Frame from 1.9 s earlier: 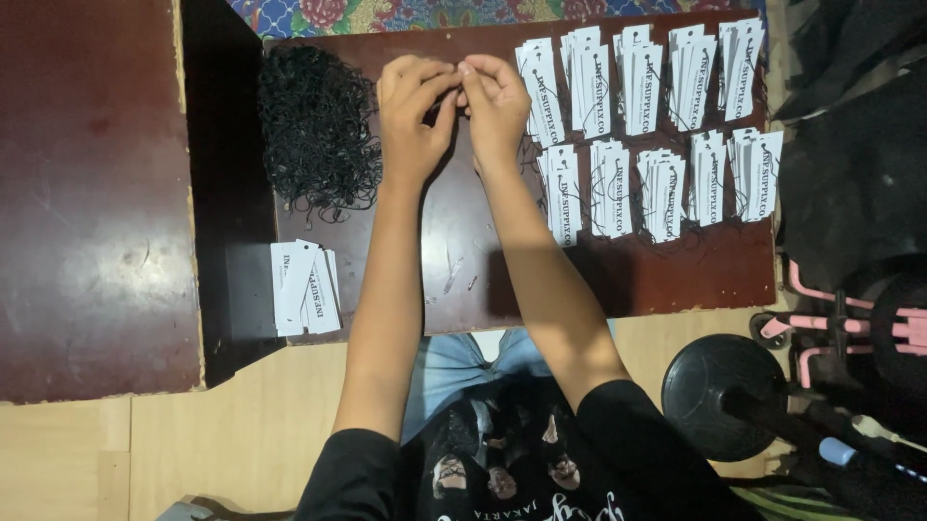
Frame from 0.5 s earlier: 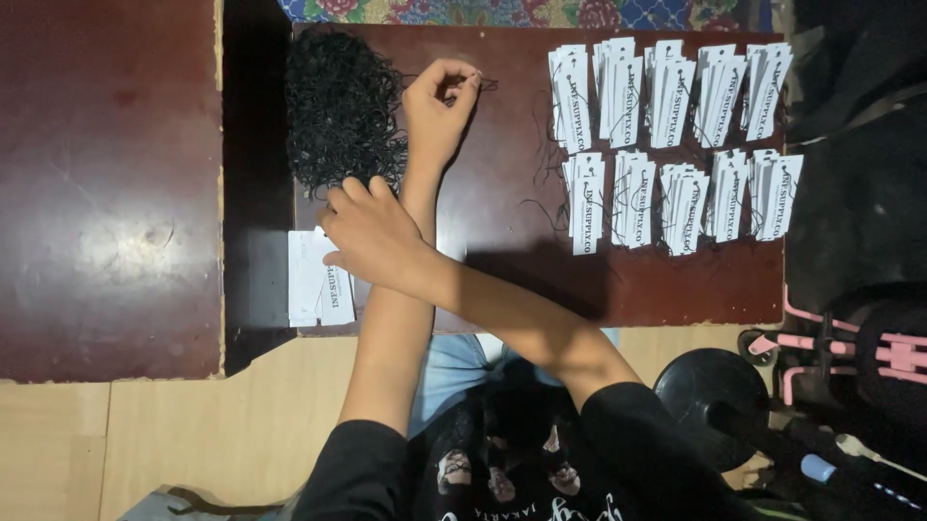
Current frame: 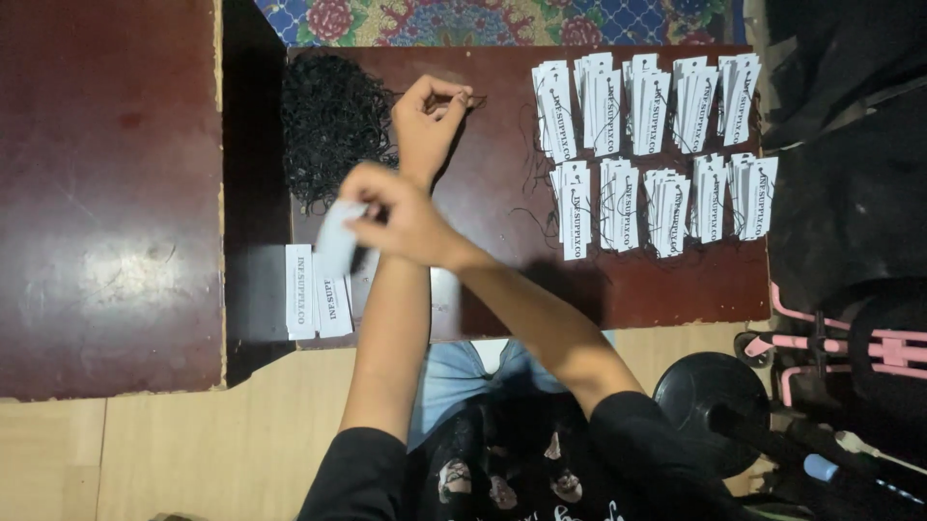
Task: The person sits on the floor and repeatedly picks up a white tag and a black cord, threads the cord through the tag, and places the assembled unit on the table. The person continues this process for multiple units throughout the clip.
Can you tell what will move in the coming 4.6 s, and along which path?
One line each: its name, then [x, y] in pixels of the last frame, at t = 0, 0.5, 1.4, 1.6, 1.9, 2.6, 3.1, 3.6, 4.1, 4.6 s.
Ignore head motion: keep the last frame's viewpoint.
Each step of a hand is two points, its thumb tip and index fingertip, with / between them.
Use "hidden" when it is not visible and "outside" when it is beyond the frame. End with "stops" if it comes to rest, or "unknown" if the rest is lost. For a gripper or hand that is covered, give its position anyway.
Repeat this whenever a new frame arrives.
white printed hang tag: [338, 239] [507, 124] [489, 100] [490, 99] [491, 100] [493, 110] [494, 108] [451, 91] [458, 94] [459, 91]
thin black cord: [472, 100] [460, 94] [456, 89] [460, 88] [466, 92] [478, 98] [483, 99] [457, 98] [446, 99] [455, 92]
left hand: [458, 92]/[458, 92] [449, 85]/[446, 92] [449, 85]/[455, 93] [454, 87]/[457, 91] [467, 95]/[472, 93] [474, 100]/[482, 101] [478, 100]/[486, 101] [415, 79]/[418, 75] [427, 77]/[434, 79] [409, 76]/[435, 82]
right hand: [343, 222]/[345, 207] [512, 97]/[512, 99] [481, 105]/[481, 90] [482, 106]/[483, 87] [484, 104]/[480, 87] [487, 102]/[485, 89] [492, 99]/[488, 97] [508, 117]/[509, 123] [457, 121]/[473, 98] [467, 119]/[470, 102]

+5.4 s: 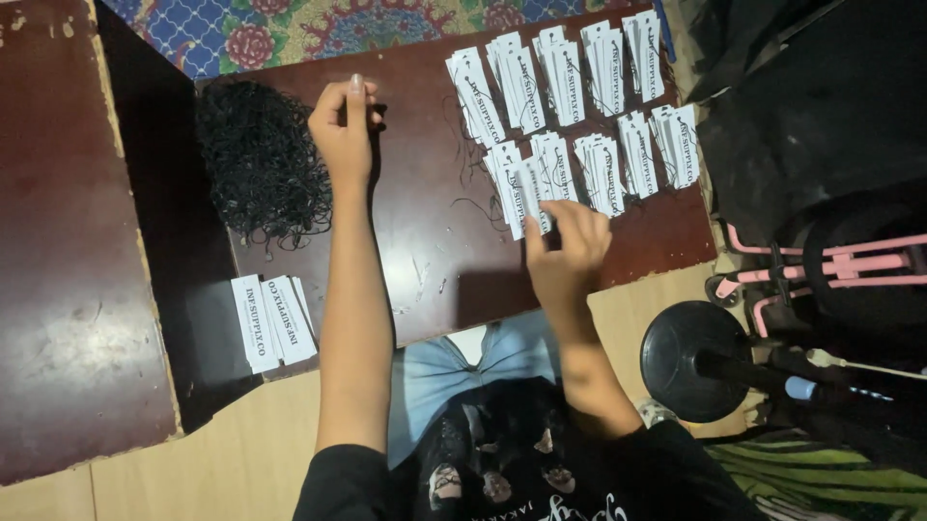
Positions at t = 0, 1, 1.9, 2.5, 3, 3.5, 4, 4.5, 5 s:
white printed hang tag: [530, 194] [555, 181] stops
white printed hang tag: [288, 320] [288, 320] [288, 320] [288, 320] [288, 320] [294, 321] [395, 128] [402, 129] [386, 110]
thin black cord: hidden [323, 127] [369, 104] [393, 106] [399, 110] [398, 111] [367, 101] [380, 106] [375, 101]
left hand: [355, 82]/[376, 95] [241, 113]/[284, 92] [291, 97]/[309, 127] [381, 101]/[384, 79] [386, 101]/[389, 82] [382, 101]/[385, 85] [369, 100]/[377, 87] [382, 98]/[381, 96] [374, 97]/[374, 87]
right hand: [530, 216]/[540, 206] [370, 155]/[370, 158] [403, 106]/[394, 106] [283, 215]/[278, 204] [293, 288]/[293, 258] [281, 282]/[291, 271] [392, 99]/[388, 72] [416, 96]/[401, 90] [397, 111]/[401, 78]

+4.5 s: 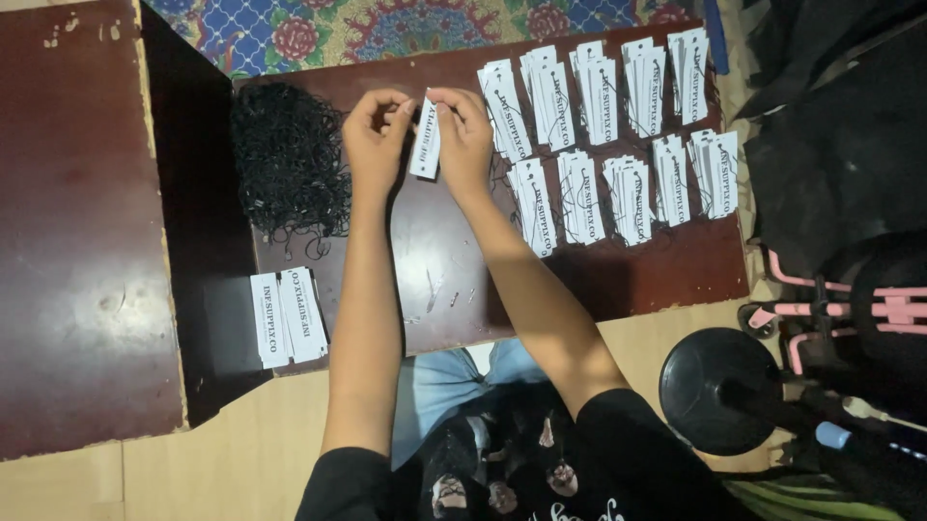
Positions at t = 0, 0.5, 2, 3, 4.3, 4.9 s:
white printed hang tag: [426, 137] [411, 117] [416, 110] [409, 112] [372, 105] [378, 114]
thin black cord: [406, 113] [400, 108] [392, 101] [394, 99] [378, 129] [370, 117]
left hand: [408, 105]/[408, 102] [399, 104]/[400, 93] [389, 100]/[373, 76] [385, 98]/[366, 72] [340, 93]/[319, 89] [348, 90]/[329, 84]
right hand: [442, 105]/[429, 97] [423, 118]/[429, 85] [434, 118]/[417, 109] [432, 143]/[409, 125] [398, 145]/[395, 137] [388, 146]/[390, 121]

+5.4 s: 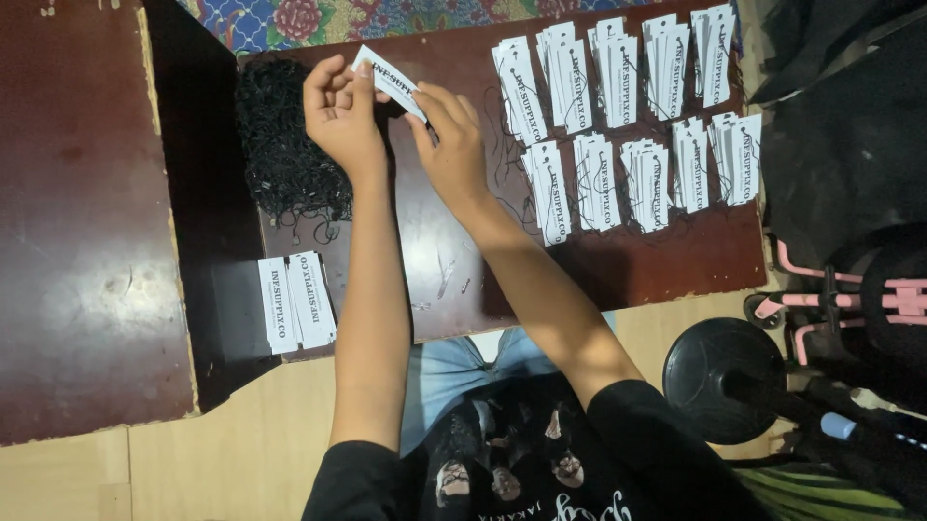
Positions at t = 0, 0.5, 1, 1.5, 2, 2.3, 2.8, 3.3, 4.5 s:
white printed hang tag: [391, 84] [413, 68] [684, 182] [651, 179] [645, 185] stops
thin black cord: [382, 85] [408, 60] [550, 127] [655, 177] hidden hidden hidden hidden hidden
thin black cord: hidden hidden hidden hidden hidden [355, 110] [368, 159] [375, 163] [407, 93]
left hand: [362, 67]/[342, 60] [315, 70]/[334, 58] [345, 62]/[362, 61] [336, 65]/[355, 62] [256, 104]/[297, 87] [249, 112]/[297, 88] [228, 120]/[279, 91] [240, 108]/[290, 82] [330, 65]/[360, 83]
right hand: [410, 115]/[412, 94] [423, 113]/[430, 95] [658, 222]/[672, 212] [591, 210]/[604, 205] [435, 170]/[437, 169] [373, 129]/[364, 110] [372, 156]/[374, 162] [384, 163]/[389, 174] [433, 94]/[423, 100]

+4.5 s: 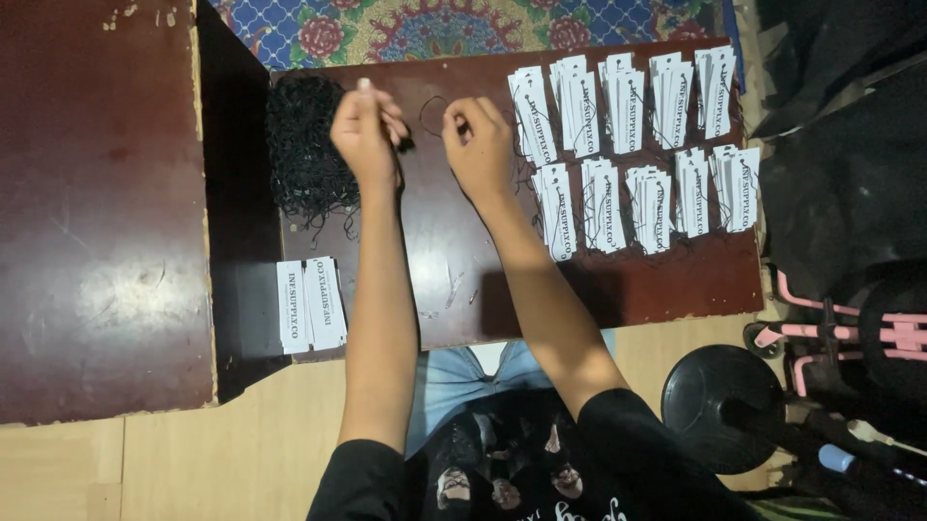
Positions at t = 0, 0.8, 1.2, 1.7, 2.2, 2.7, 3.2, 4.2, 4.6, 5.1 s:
white printed hang tag: [323, 304] [323, 304] [323, 304] [323, 304] [328, 308] [353, 174] [439, 115] [450, 109] [454, 110] [465, 138]
thin black cord: [432, 114] [420, 127] [468, 136] [468, 132] [468, 129] [447, 116] [442, 108] [430, 92] [432, 92] [455, 103]
left hand: [363, 86]/[388, 103] [324, 95]/[336, 97] [456, 126]/[452, 139] [470, 124]/[463, 133] [467, 121]/[462, 133] [367, 169]/[363, 156] [414, 102]/[424, 112] [431, 94]/[438, 84] [431, 95]/[439, 85] [449, 108]/[463, 106]
right hand: [455, 117]/[445, 122] [468, 127]/[469, 134] [351, 172]/[353, 165] [325, 313]/[332, 269] [327, 269]/[338, 268] [373, 174]/[376, 156] [450, 127]/[442, 106] [453, 125]/[439, 75] [447, 114]/[441, 82] [466, 105]/[462, 109]

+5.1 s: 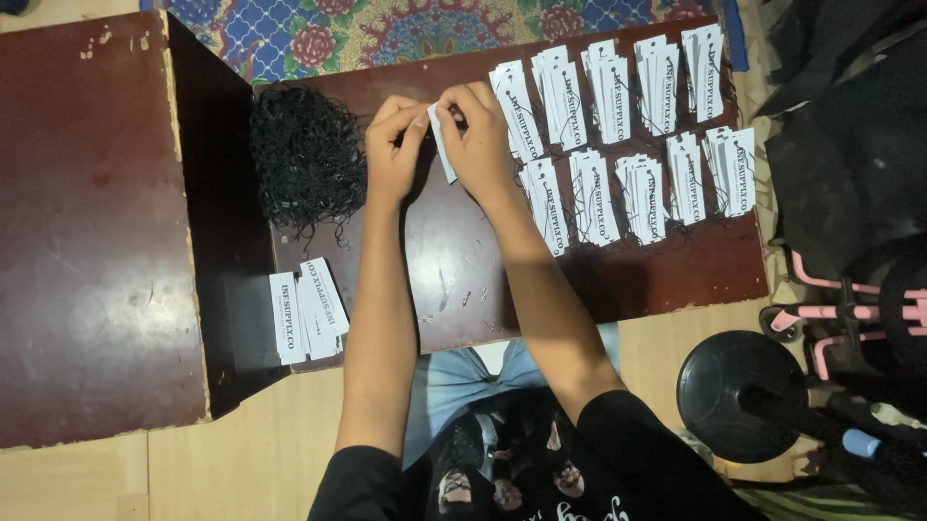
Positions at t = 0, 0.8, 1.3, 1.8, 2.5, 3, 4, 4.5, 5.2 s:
white printed hang tag: [443, 143] [398, 112] [391, 112] [547, 109] [718, 187] [689, 184] stops
thin black cord: [432, 109] [384, 122] [383, 114] [514, 140] [719, 181] [688, 180] hidden hidden hidden
thin black cord: hidden hidden hidden hidden hidden hidden [383, 160] [402, 151] [420, 133]
left hand: [425, 114]/[440, 111] [358, 101]/[368, 100] [356, 101]/[368, 96] [361, 91]/[383, 94] [371, 89]/[388, 94] [372, 90]/[389, 93] [325, 104]/[367, 132] [349, 110]/[390, 144] [411, 112]/[410, 159]
right hand: [443, 110]/[439, 114] [410, 134]/[414, 112] [410, 134]/[408, 111] [545, 139]/[553, 122] [704, 210]/[724, 197] [683, 213]/[701, 199] [390, 161]/[397, 159] [415, 138]/[417, 121] [426, 140]/[425, 132]

